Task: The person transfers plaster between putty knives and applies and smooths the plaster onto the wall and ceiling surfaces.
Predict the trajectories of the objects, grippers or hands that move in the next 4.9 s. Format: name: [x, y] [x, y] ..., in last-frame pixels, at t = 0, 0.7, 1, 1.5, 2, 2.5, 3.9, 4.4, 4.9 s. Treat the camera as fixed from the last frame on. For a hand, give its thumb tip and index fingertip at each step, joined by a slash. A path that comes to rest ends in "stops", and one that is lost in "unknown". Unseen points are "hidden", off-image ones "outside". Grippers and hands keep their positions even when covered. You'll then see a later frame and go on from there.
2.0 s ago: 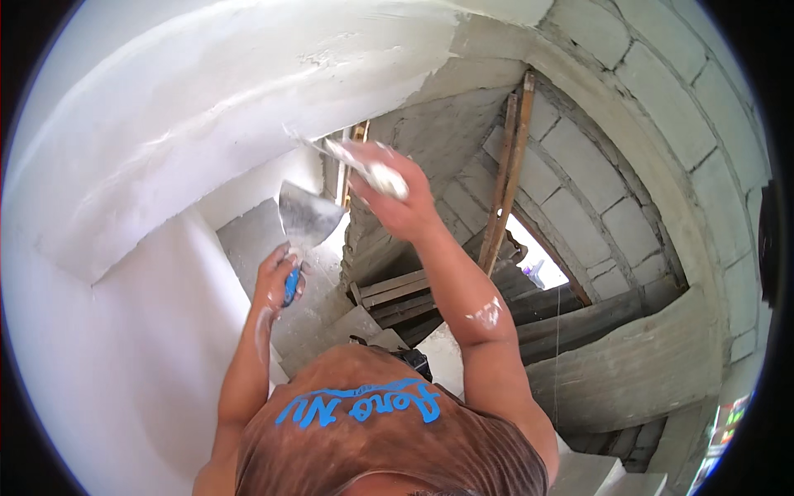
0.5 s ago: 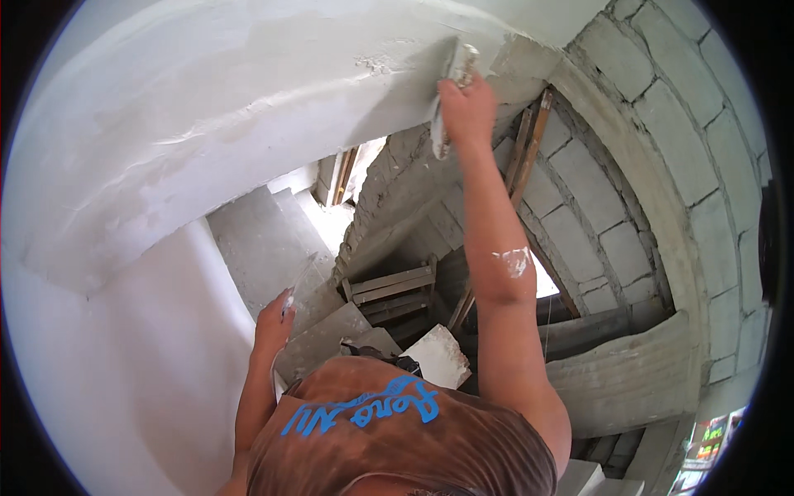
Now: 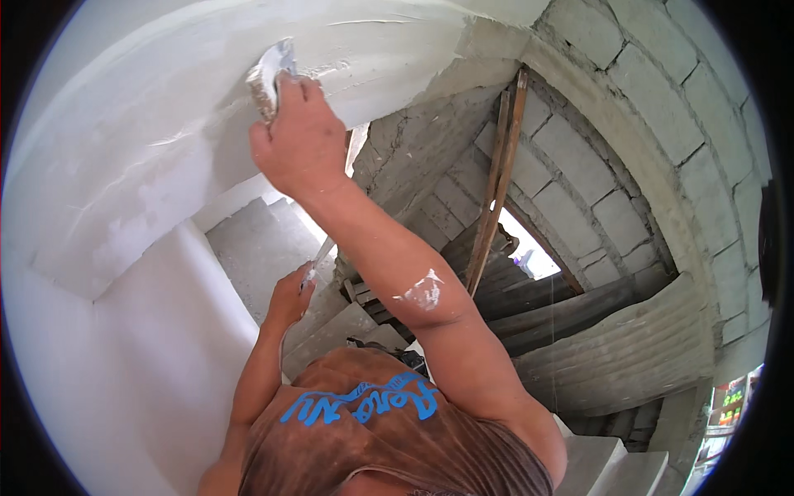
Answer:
wide putty knife with blue handle: [319, 258] [293, 249] [272, 261] [233, 270] [276, 244] [278, 264] [282, 269] [280, 262] [276, 240]
rectangular steel plastering trowel: [273, 77] [349, 202] [443, 105] [282, 142] [327, 246] [404, 83] [388, 56] [196, 140] [328, 232]
left hand: [313, 279]/[312, 260] [273, 285]/[285, 272] [255, 304]/[268, 288] [231, 308]/[240, 295] [265, 287]/[260, 257] [274, 300]/[267, 280] [282, 290]/[278, 272] [282, 284]/[278, 268] [271, 277]/[281, 265]
right hand: [270, 120]/[292, 81] [370, 221]/[352, 200] [445, 100]/[448, 93] [282, 172]/[289, 134] [349, 207]/[333, 202] [403, 61]/[408, 58] [372, 55]/[387, 31] [212, 176]/[204, 124] [352, 258]/[332, 245]

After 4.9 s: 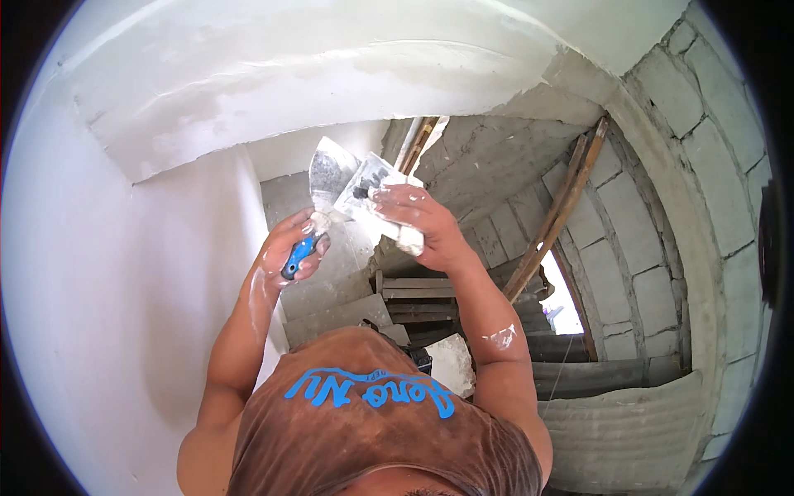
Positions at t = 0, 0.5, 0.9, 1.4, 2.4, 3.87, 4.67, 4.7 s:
wide putty knife with blue handle: [328, 192] [359, 225] [321, 211] [321, 237] [311, 234] [361, 218] [335, 214] [335, 213]
rectangular steel plastering trowel: [378, 198] [390, 234] [470, 161] [530, 93] [548, 96] [403, 205] [386, 39] [343, 43]
left hand: [310, 224]/[323, 218] [328, 255]/[337, 230] [298, 245]/[305, 222] [303, 266]/[305, 247] [298, 261]/[298, 244] [324, 244]/[334, 217] [314, 248]/[315, 229] [316, 247]/[317, 229]
right hand: [392, 232]/[378, 210] [416, 224]/[403, 209] [480, 161]/[480, 150] [526, 84]/[534, 79] [546, 90]/[556, 84] [411, 209]/[412, 194] [345, 75]/[378, 52] [314, 85]/[350, 55]

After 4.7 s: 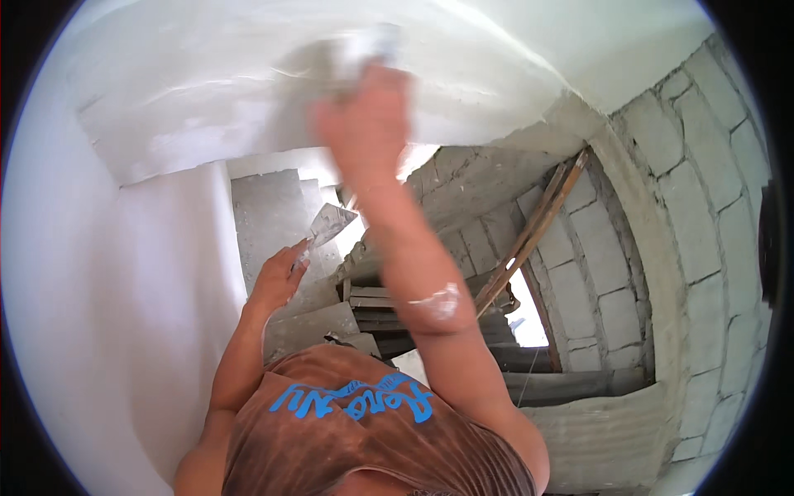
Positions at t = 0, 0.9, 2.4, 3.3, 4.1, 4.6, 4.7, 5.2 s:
wide putty knife with blue handle: [325, 229] [284, 250] [324, 250] [323, 307] [428, 335] [390, 253] [342, 230] [279, 285]
rectangular steel plastering trowel: [365, 60] [451, 77] [388, 306] [328, 427] [448, 370] [416, 286] [427, 256] [465, 106]
left hand: [305, 263]/[305, 244] [274, 281]/[270, 263] [311, 277]/[310, 271] [319, 312]/[310, 310] [413, 336]/[411, 342] [350, 267]/[367, 250] [317, 258]/[323, 239] [276, 307]/[271, 292]
right hand: [329, 100]/[369, 73] [426, 96]/[445, 81] [398, 306]/[399, 303] [325, 426]/[333, 421] [440, 387]/[449, 376] [437, 293]/[431, 274] [447, 270]/[446, 247] [461, 105]/[466, 99]

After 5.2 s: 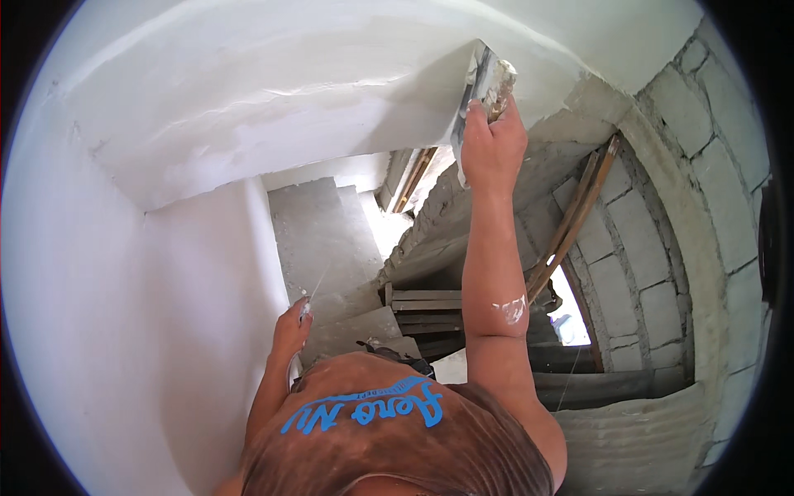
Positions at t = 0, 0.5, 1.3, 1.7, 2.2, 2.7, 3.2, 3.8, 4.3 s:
wide putty knife with blue handle: [313, 293] [316, 286] [325, 288] [325, 282] [321, 278] [323, 255] [340, 264] [342, 264] [332, 271]
rectangular steel plastering trowel: [481, 105] [241, 152] [331, 97] [328, 229] [562, 129] [457, 141] [534, 101] [496, 104] [501, 150]
left hand: [310, 314]/[305, 300] [321, 295]/[318, 278] [329, 294]/[326, 277] [330, 292]/[326, 277] [317, 304]/[312, 292] [316, 278]/[313, 266] [332, 290]/[329, 278] [332, 291]/[328, 279] [325, 295]/[321, 284]
right hand: [476, 104]/[482, 97] [268, 195]/[260, 141] [316, 125]/[285, 84] [339, 248]/[316, 225] [568, 117]/[573, 118] [446, 134]/[460, 123] [523, 115]/[524, 84] [489, 125]/[480, 82] [480, 168]/[485, 143]

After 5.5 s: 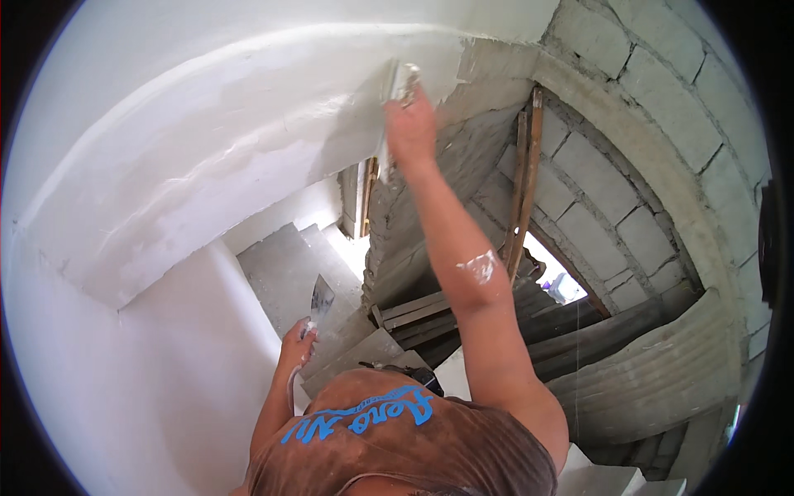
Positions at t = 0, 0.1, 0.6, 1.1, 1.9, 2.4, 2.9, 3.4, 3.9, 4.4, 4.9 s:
wide putty knife with blue handle: [319, 305] [320, 296] [317, 293] [293, 317] [318, 287] [306, 298] [233, 326] [256, 335] [404, 88] [443, 74] [424, 74]
rectangular steel plastering trowel: [397, 112] [363, 119] [313, 161] [460, 94] [381, 121] [189, 179] [262, 295] [315, 290] [387, 296] [438, 336] [412, 339]
left hand: [315, 330]/[310, 319] [315, 323]/[311, 311] [316, 327]/[312, 314] [296, 341]/[292, 332] [315, 312]/[314, 302] [311, 310]/[307, 298] [236, 357]/[244, 343] [255, 380]/[262, 362] [362, 122]/[400, 95] [411, 91]/[435, 79] [388, 97]/[412, 79]
right hand: [391, 105]/[401, 84] [352, 120]/[367, 92] [314, 175]/[311, 166] [463, 80]/[466, 71] [371, 106]/[380, 93] [204, 205]/[212, 156] [283, 314]/[259, 298] [321, 299]/[301, 290] [391, 299]/[386, 286] [438, 327]/[438, 326] [411, 334]/[413, 327]

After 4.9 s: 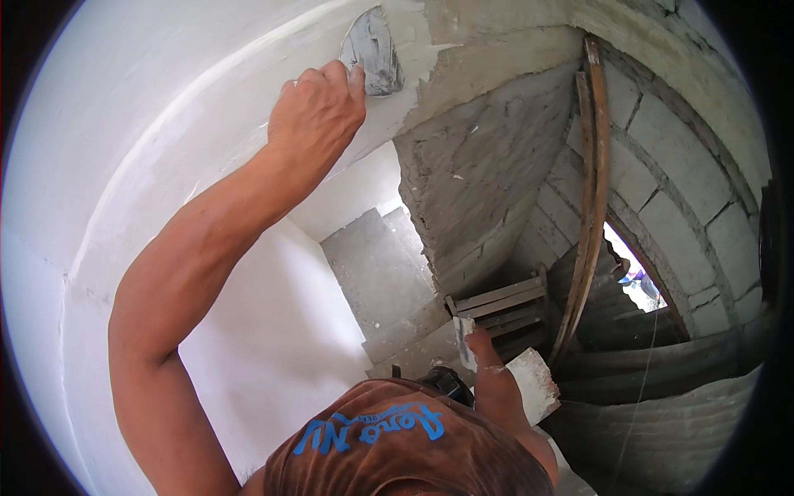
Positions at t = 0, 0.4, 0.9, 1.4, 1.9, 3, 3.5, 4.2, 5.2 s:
wide putty knife with blue handle: [368, 60] [309, 89] [217, 155] [151, 238] [242, 343] [334, 336] [337, 306] [335, 295] [314, 295]
rectangular steel plastering trowel: [465, 342] [475, 346] [470, 342] [452, 329] [375, 318] [466, 45] [388, 72] [212, 171] [369, 267]
left hand: [327, 104]/[356, 70] [269, 143]/[297, 102] [185, 218]/[206, 174] [138, 302]/[143, 260] [248, 376]/[257, 362] [331, 363]/[328, 347] [330, 331]/[331, 314] [330, 325]/[331, 308] [303, 333]/[303, 311]
right hand: [464, 337]/[470, 329] [475, 340]/[477, 333] [466, 336]/[472, 330] [447, 324]/[452, 318] [387, 295]/[373, 292] [452, 28]/[464, 22] [361, 60]/[388, 45] [215, 198]/[227, 167] [384, 257]/[379, 239]

